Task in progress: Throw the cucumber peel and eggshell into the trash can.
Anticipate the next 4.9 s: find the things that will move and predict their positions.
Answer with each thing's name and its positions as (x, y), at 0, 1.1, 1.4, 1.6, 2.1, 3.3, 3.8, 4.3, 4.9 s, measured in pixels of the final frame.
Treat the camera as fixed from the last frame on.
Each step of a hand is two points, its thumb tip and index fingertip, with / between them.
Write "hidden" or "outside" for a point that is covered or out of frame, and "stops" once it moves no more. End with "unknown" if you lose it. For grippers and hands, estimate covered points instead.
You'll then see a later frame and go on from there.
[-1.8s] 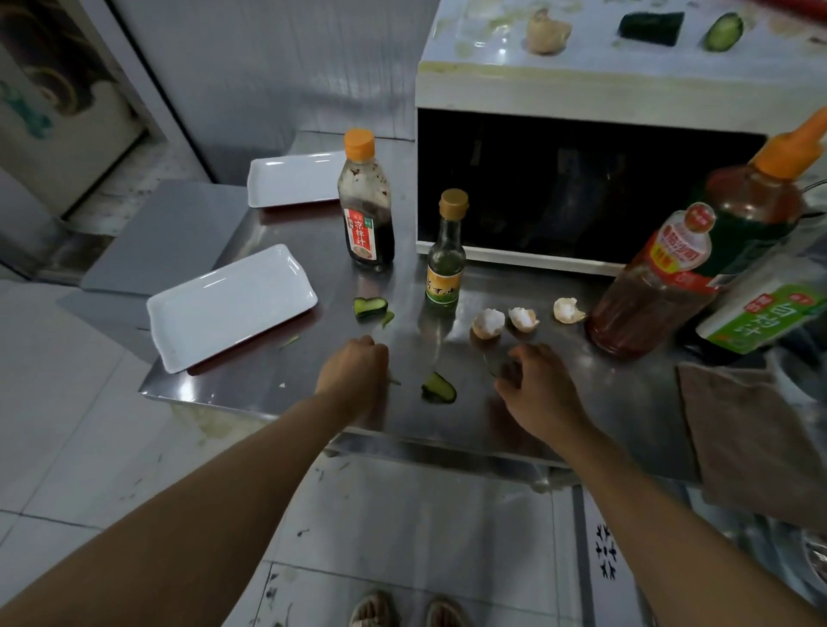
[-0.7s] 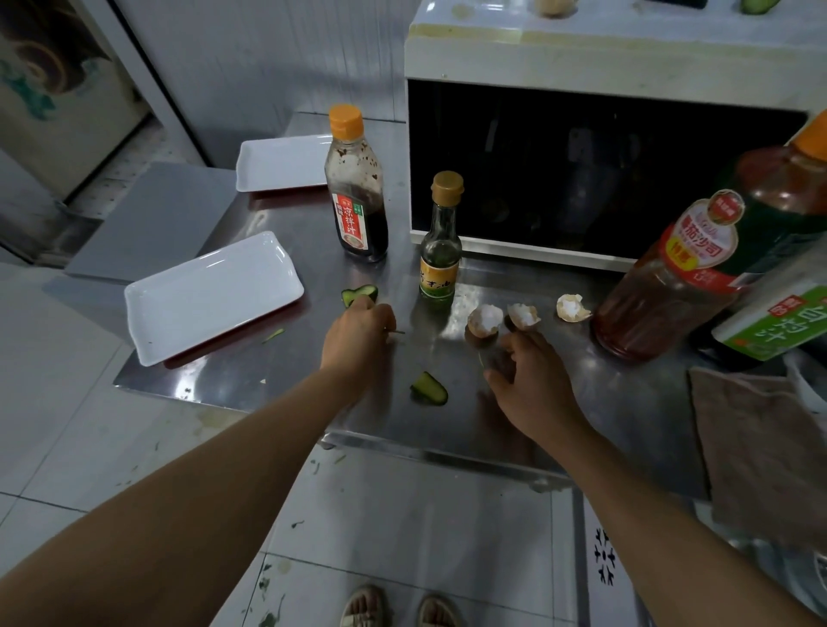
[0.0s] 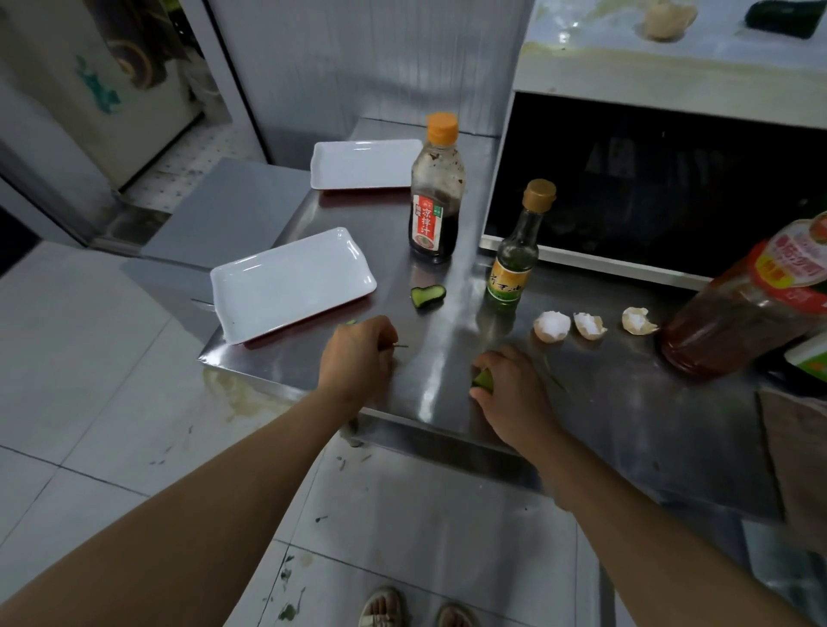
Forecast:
cucumber peel slice: (483, 380) (491, 361) (546, 371) (595, 383) (645, 402) (582, 358) (525, 328) (522, 331) (519, 334)
thin cucumber peel scraps: (398, 345) (376, 331) (447, 338) (493, 354) (559, 368) (495, 330) (433, 275) hidden hidden
left hand: (382, 346)/(391, 341) (366, 332)/(375, 327) (436, 342)/(444, 339) (480, 353)/(493, 352) (548, 371)/(557, 369) (480, 330)/(493, 330) (439, 286)/(436, 272) (429, 304)/(438, 287) (430, 305)/(438, 290)
right hand: (474, 383)/(474, 365) (477, 363)/(484, 337) (531, 373)/(537, 345) (582, 383)/(589, 352) (630, 399)/(642, 376) (563, 361)/(570, 333) (509, 329)/(517, 306) (508, 332)/(514, 309) (506, 335)/(511, 313)

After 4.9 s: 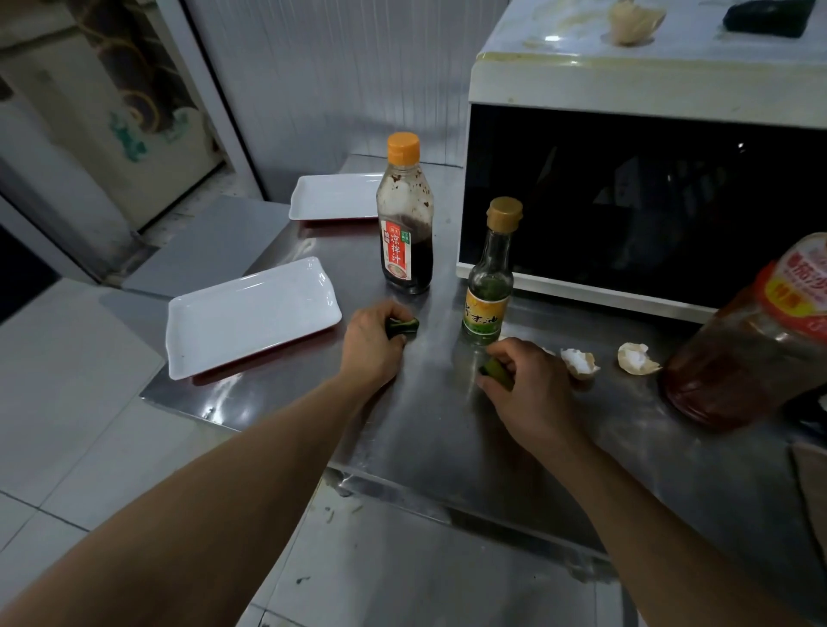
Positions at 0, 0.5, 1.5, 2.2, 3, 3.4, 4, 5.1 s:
cucumber peel slice: (495, 371) (492, 368) (561, 321) outside outside outside outside outside
notched cucumber piece: (402, 327) (404, 329) (421, 265) (613, 54) outside outside outside outside
dark green cucumber chunk: (768, 17) (768, 17) (768, 17) (768, 17) (768, 17) (768, 17) outside outside
left hand: (399, 338)/(407, 322) (392, 336)/(410, 318) (414, 273)/(440, 250) (620, 57)/(646, 31) outside (769, 4)/outside outside outside
right hand: (479, 372)/(485, 347) (476, 370)/(482, 341) (540, 326)/(546, 292) outside outside outside outside outside

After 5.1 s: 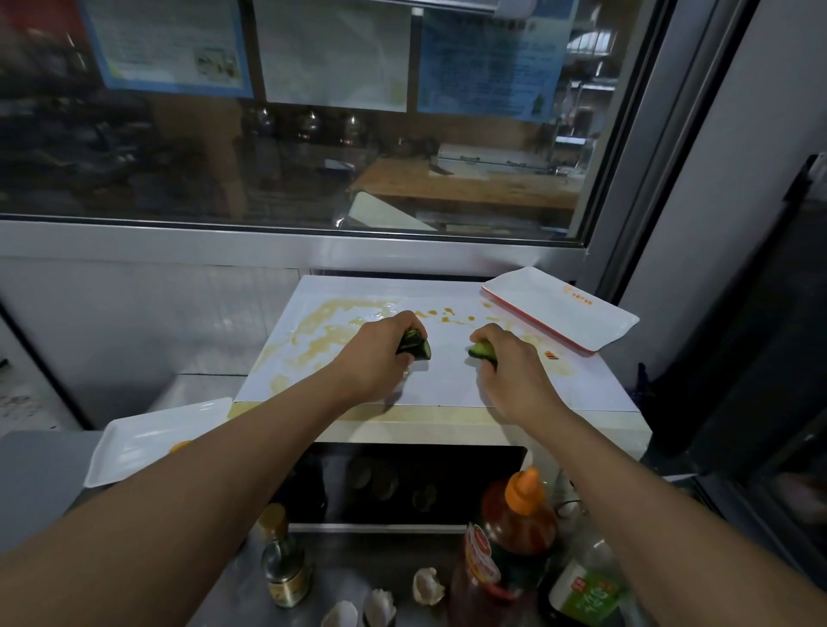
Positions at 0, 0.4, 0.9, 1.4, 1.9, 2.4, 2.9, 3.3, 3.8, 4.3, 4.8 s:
cucumber peel slice: (482, 350) (507, 338) (560, 381) outside hidden hidden hidden hidden hidden hidden hidden
notched cucumber piece: (411, 339) (426, 337) (454, 360) (502, 583) hidden hidden hidden hidden hidden hidden hidden
dark green cucumber chunk: (420, 350) (438, 348) (468, 378) outside hidden hidden hidden hidden hidden hidden hidden
oval cucumber piece: (476, 354) (503, 348) (551, 393) outside hidden hidden hidden hidden hidden hidden hidden
left hand: (404, 351)/(421, 340) (423, 350)/(438, 335) (451, 380)/(469, 362) (493, 613)/(530, 581) unknown
right hand: (488, 357)/(473, 333) (511, 344)/(496, 319) (568, 392)/(547, 357) outside unknown

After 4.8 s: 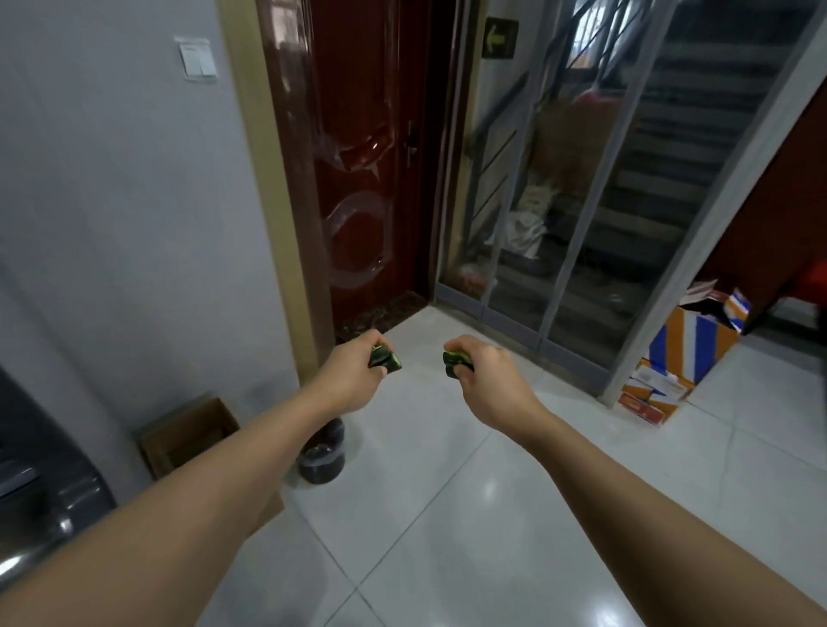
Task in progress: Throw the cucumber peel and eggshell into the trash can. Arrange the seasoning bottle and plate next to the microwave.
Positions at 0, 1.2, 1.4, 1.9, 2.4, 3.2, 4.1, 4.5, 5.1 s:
cucumber peel slice: (456, 359) (393, 259) (366, 255) (321, 253) (305, 261) (315, 361) (314, 432) hidden hidden
notched cucumber piece: (380, 356) (360, 276) (335, 275) (304, 273) (305, 279) (321, 380) (312, 442) hidden hidden
dark green cucumber chunk: (390, 363) (367, 277) (342, 275) (310, 273) (308, 277) (323, 377) hidden hidden hidden
oval cucumber piece: (451, 368) (394, 264) (367, 260) (324, 257) (309, 264) (319, 364) hidden hidden hidden
left hand: (384, 360)/(390, 349) (363, 279)/(362, 273) (339, 277)/(334, 273) (309, 277)/(303, 272) (310, 279)/(300, 277) (325, 379)/(318, 379) (319, 442)/(307, 443) (320, 437)/(303, 441) (320, 380)/(303, 384)
right hand: (461, 359)/(447, 341) (396, 257)/(384, 257) (368, 253)/(356, 255) (323, 250)/(313, 254) (308, 259)/(297, 265) (318, 360)/(309, 367) (318, 432)/(307, 438) (326, 426)/(307, 432) (325, 364)/(306, 371)

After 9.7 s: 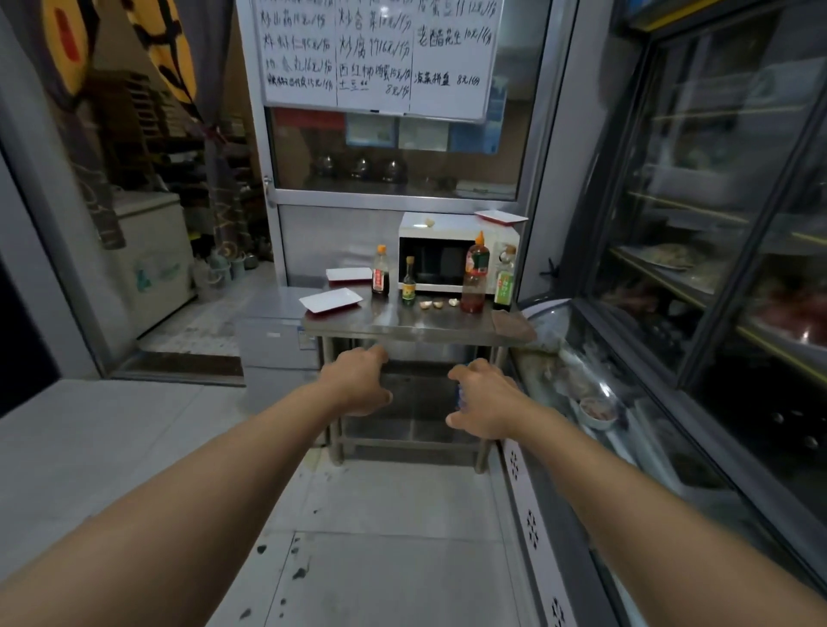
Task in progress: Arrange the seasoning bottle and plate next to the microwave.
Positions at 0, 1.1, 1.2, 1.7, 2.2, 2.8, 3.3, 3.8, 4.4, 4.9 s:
left hand: (389, 388)/(385, 355) (429, 289)/(423, 274) (428, 290)/(422, 276) (426, 291)/(424, 282) (431, 302)/(428, 293) (429, 310)/(427, 305) (444, 310)/(441, 301) (436, 305)/(434, 300) (429, 302)/(426, 295) (424, 304)/(422, 298)
right hand: (443, 407)/(449, 364) (459, 289)/(461, 269) (458, 290)/(460, 271) (450, 292)/(454, 280) (445, 303)/(452, 292) (450, 306)/(454, 295) (457, 307)/(462, 296) (449, 306)/(452, 295) (442, 313)/(445, 297) (445, 312)/(441, 309)

